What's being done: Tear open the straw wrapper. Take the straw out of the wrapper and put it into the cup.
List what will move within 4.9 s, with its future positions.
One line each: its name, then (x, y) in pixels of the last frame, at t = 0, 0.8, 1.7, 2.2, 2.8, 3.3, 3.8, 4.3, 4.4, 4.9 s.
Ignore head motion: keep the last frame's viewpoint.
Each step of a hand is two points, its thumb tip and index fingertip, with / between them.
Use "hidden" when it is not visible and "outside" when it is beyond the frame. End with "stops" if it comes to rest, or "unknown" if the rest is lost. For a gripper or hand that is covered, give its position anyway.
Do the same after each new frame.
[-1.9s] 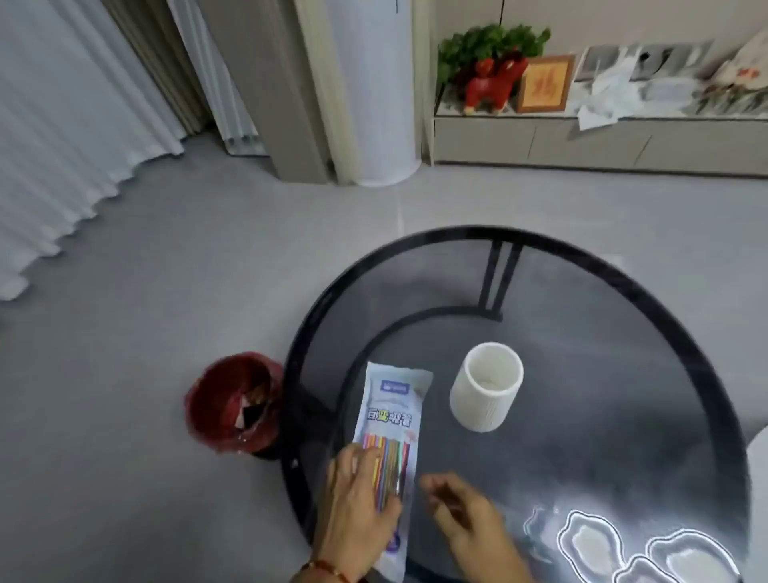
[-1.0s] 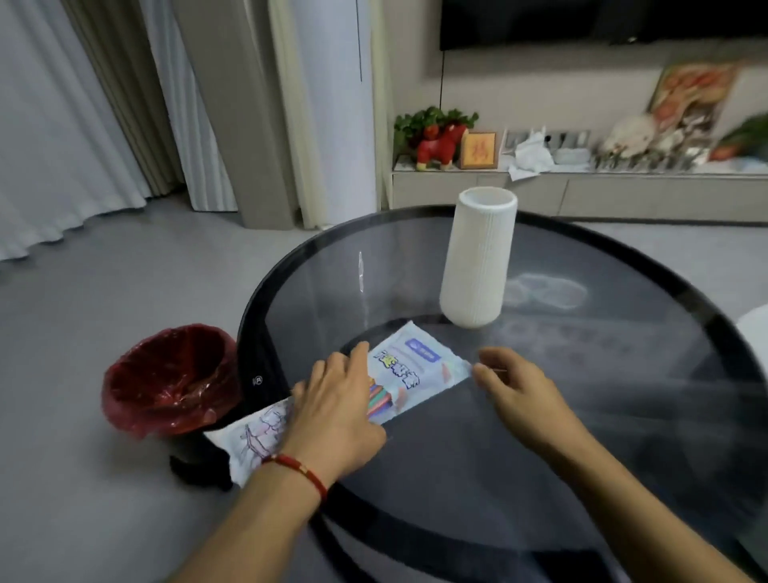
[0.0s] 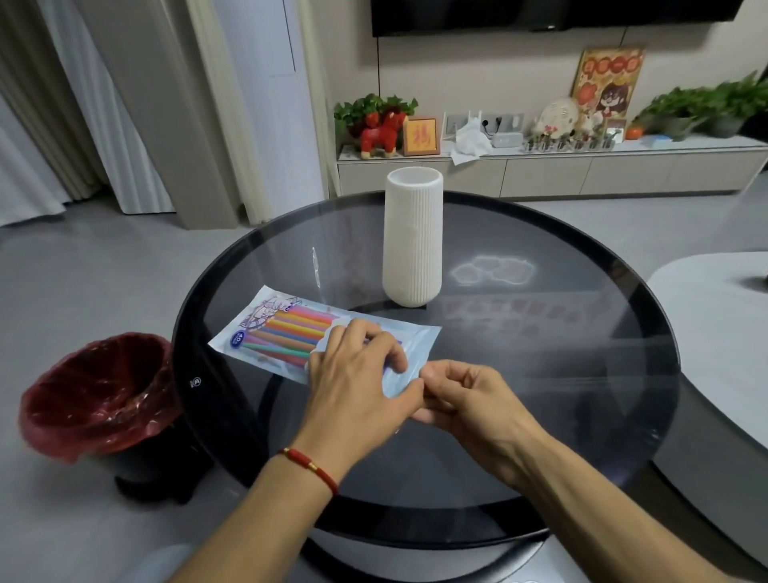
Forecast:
light blue plastic straw packet: (326, 346) (324, 355) (325, 355) (321, 362) (319, 353) (296, 356) (280, 377) (262, 379) (269, 382) (250, 384)
bunch of green, purple, pink, yellow and blue straws: hidden hidden hidden hidden hidden (433, 353) (427, 367) (459, 338) (478, 346) (578, 285)
left hand: (424, 379)/(404, 368) (412, 380)/(401, 384) (410, 407)/(394, 409) (400, 392)/(383, 401) (391, 395)/(391, 320) (381, 391)/(381, 322) (416, 384)/(416, 342) (401, 359)/(392, 355) (408, 369)/(401, 362) (405, 378)/(396, 356)
right hand: (418, 370)/(408, 381) (411, 390)/(414, 400) (407, 396)/(436, 403) (412, 377)/(413, 357) (417, 369)/(411, 358) (446, 360)/(454, 347) (436, 364)/(435, 360) (480, 318)/(458, 327) (439, 339)/(436, 349) (514, 300)/(506, 314)

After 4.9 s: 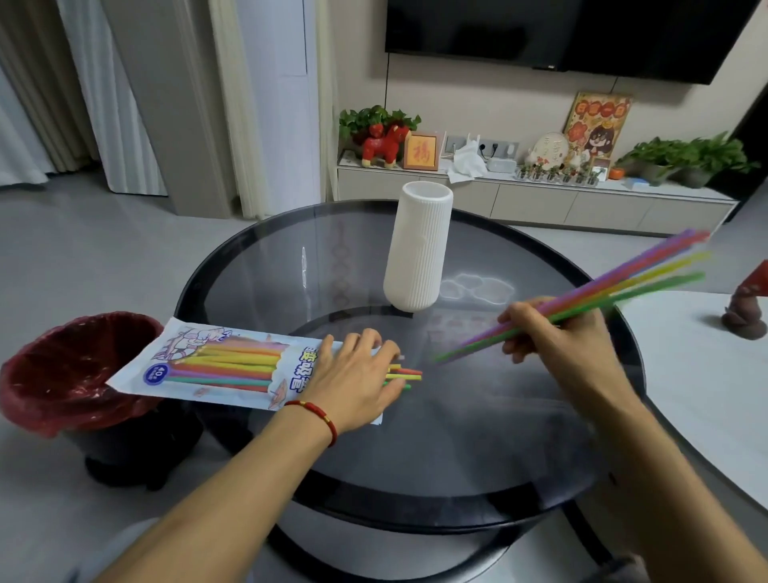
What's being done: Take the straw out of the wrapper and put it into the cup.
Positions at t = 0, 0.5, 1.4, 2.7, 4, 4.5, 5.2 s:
light blue plastic straw packet: (254, 370) (252, 371) (254, 373) (257, 368) (238, 365) (242, 368) (233, 365)
bunch of green, purple, pink, yellow and blue straws: (570, 303) (509, 285) (505, 110) (428, 192) stops
bunch of mostly yellow straws with green and purple: hidden hidden hidden (398, 368) (392, 372) (381, 377) (433, 346)
left hand: (403, 376)/(395, 355) (402, 379)/(395, 354) (399, 373)/(395, 349) (394, 416)/(381, 320) (371, 403)/(384, 349) (374, 385)/(379, 358) (373, 354)/(373, 344)
right hand: (511, 312)/(502, 324) (477, 319)/(484, 335) (454, 159)/(446, 170) (383, 380)/(391, 362) (407, 375)/(416, 375) (385, 387)/(408, 381) (536, 324)/(456, 351)

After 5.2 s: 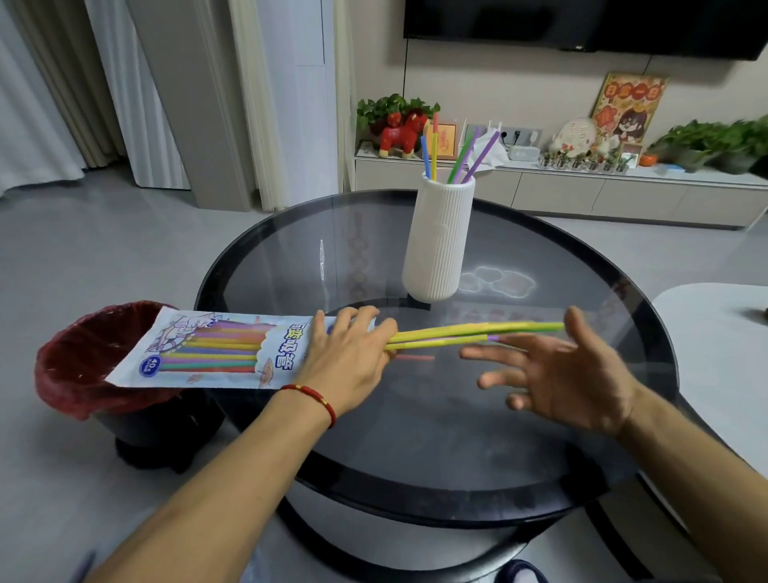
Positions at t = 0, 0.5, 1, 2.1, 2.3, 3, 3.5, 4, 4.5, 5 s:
light blue plastic straw packet: (250, 352) (245, 359) (244, 363) (248, 365) (256, 362) stops
bunch of mostly yellow straws with green and purple: (450, 335) (498, 313) (626, 228) (537, 276) (610, 190) (498, 63) (463, 145) (461, 151) (452, 167) (452, 167)
left hand: (388, 343)/(389, 333) (393, 346)/(386, 339) (411, 360)/(398, 337) (415, 367)/(403, 346) (421, 353)/(410, 334) (417, 346)/(415, 323) (417, 350)/(413, 328) (417, 350)/(413, 329) (417, 343)/(413, 323) (417, 343)/(414, 324)
right hand: (560, 314)/(474, 342) (468, 311)/(456, 316) (541, 261)/(528, 281) (485, 316)/(496, 337) (494, 236)/(486, 257) (450, 137)/(461, 152) (458, 93)/(466, 121) (461, 75)/(480, 112) (467, 71)/(460, 98) (470, 62)/(451, 97)

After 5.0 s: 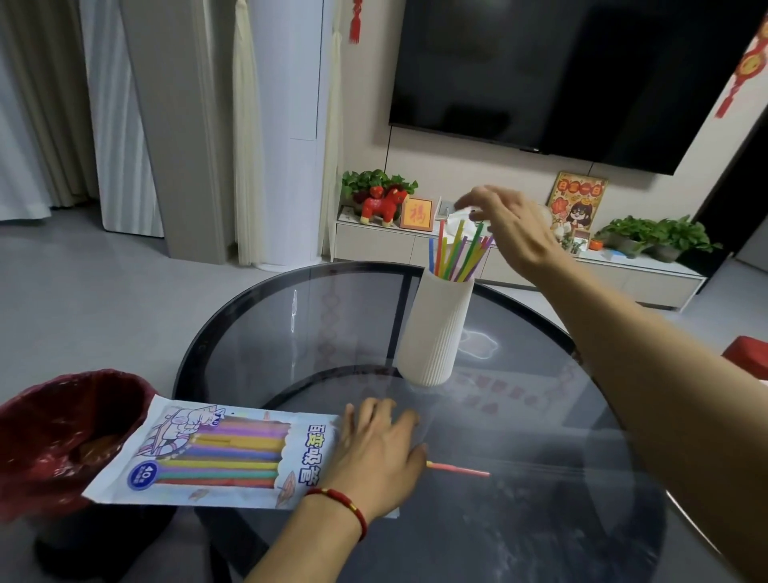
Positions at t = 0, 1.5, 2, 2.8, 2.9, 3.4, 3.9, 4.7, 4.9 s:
light blue plastic straw packet: (247, 459) (281, 463) (291, 463) (280, 465) (273, 464) (274, 467) (273, 469) (252, 473) (254, 476)
bunch of yellow, orange, pink and blue straws: hidden hidden hidden (430, 455) (437, 453) (428, 464) (423, 459) (474, 435) (480, 436)
left hand: (420, 440)/(414, 416) (416, 520)/(395, 397) (425, 514)/(399, 391) (415, 522)/(400, 405) (408, 525)/(398, 407) (411, 527)/(404, 413) (411, 522)/(409, 418) (410, 449)/(403, 431) (418, 451)/(409, 431)
right hand: (481, 186)/(457, 206) (399, 456)/(408, 424) (408, 454)/(412, 442) (435, 460)/(439, 464) (457, 458)/(454, 464) (444, 468)/(438, 457) (436, 465)/(453, 456) (528, 481)/(497, 445) (452, 434)/(444, 437)

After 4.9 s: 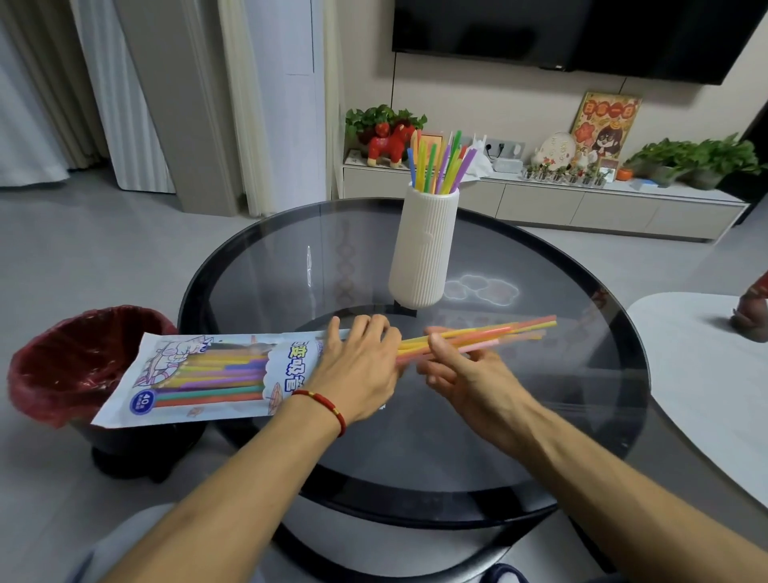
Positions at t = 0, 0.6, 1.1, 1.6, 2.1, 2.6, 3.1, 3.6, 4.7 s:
light blue plastic straw packet: (247, 376) (224, 388) (223, 389) (213, 389) (213, 389) (213, 389) (213, 389) (227, 381) (247, 366)
bunch of yellow, orange, pink and blue straws: (456, 339) (489, 327) (587, 227) (457, 195) (451, 242) (460, 244) (459, 268) (467, 263) (437, 174)
left hand: (400, 357)/(393, 342) (391, 361)/(374, 352) (397, 371)/(382, 361) (417, 350)/(407, 308) (403, 341)/(375, 302) (405, 336)/(388, 305) (389, 329)/(390, 307) (394, 347)/(380, 323) (390, 337)/(386, 303)
right hand: (427, 337)/(424, 343) (490, 316)/(478, 320) (564, 216)/(561, 232) (429, 207)/(432, 230) (432, 243)/(437, 261) (436, 240)/(434, 263) (439, 272)/(439, 289) (444, 274)/(443, 286) (443, 117)/(487, 67)

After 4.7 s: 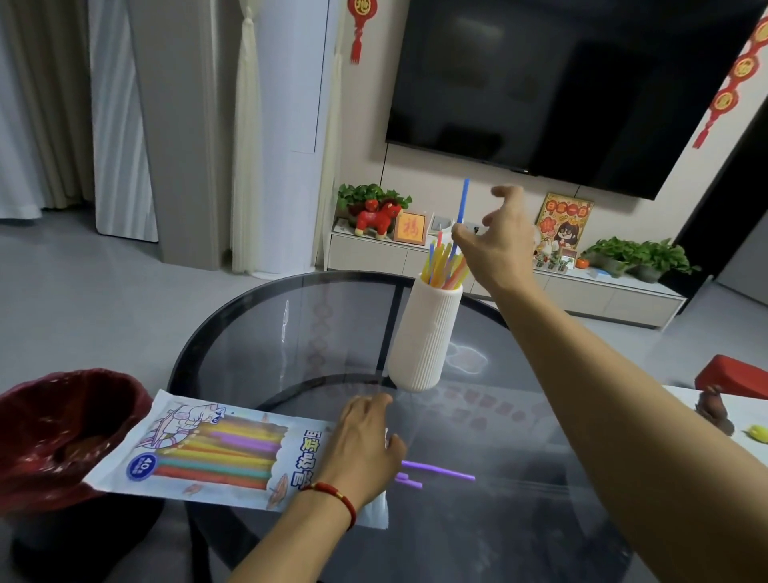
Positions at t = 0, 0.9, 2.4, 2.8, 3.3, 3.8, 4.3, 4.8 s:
light blue plastic straw packet: (246, 457) (257, 458) (292, 462) (290, 464) (255, 467) (249, 460) (245, 462) (234, 465)
bunch of purple, yellow and red straws: hidden (403, 471) (427, 465) (431, 460) (438, 453) (469, 438) (492, 430) (561, 348)
left hand: (395, 426)/(390, 389) (376, 529)/(361, 406) (409, 521)/(398, 395) (407, 519)/(397, 397) (415, 492)/(392, 412) (405, 444)/(395, 448) (413, 450)/(398, 454) (406, 457)/(396, 428)
right hand: (455, 225)/(493, 190) (429, 458)/(427, 435) (397, 464)/(395, 473) (405, 469)/(405, 446) (465, 457)/(455, 453) (536, 441)/(476, 431) (451, 418)/(439, 431) (513, 362)/(514, 375)

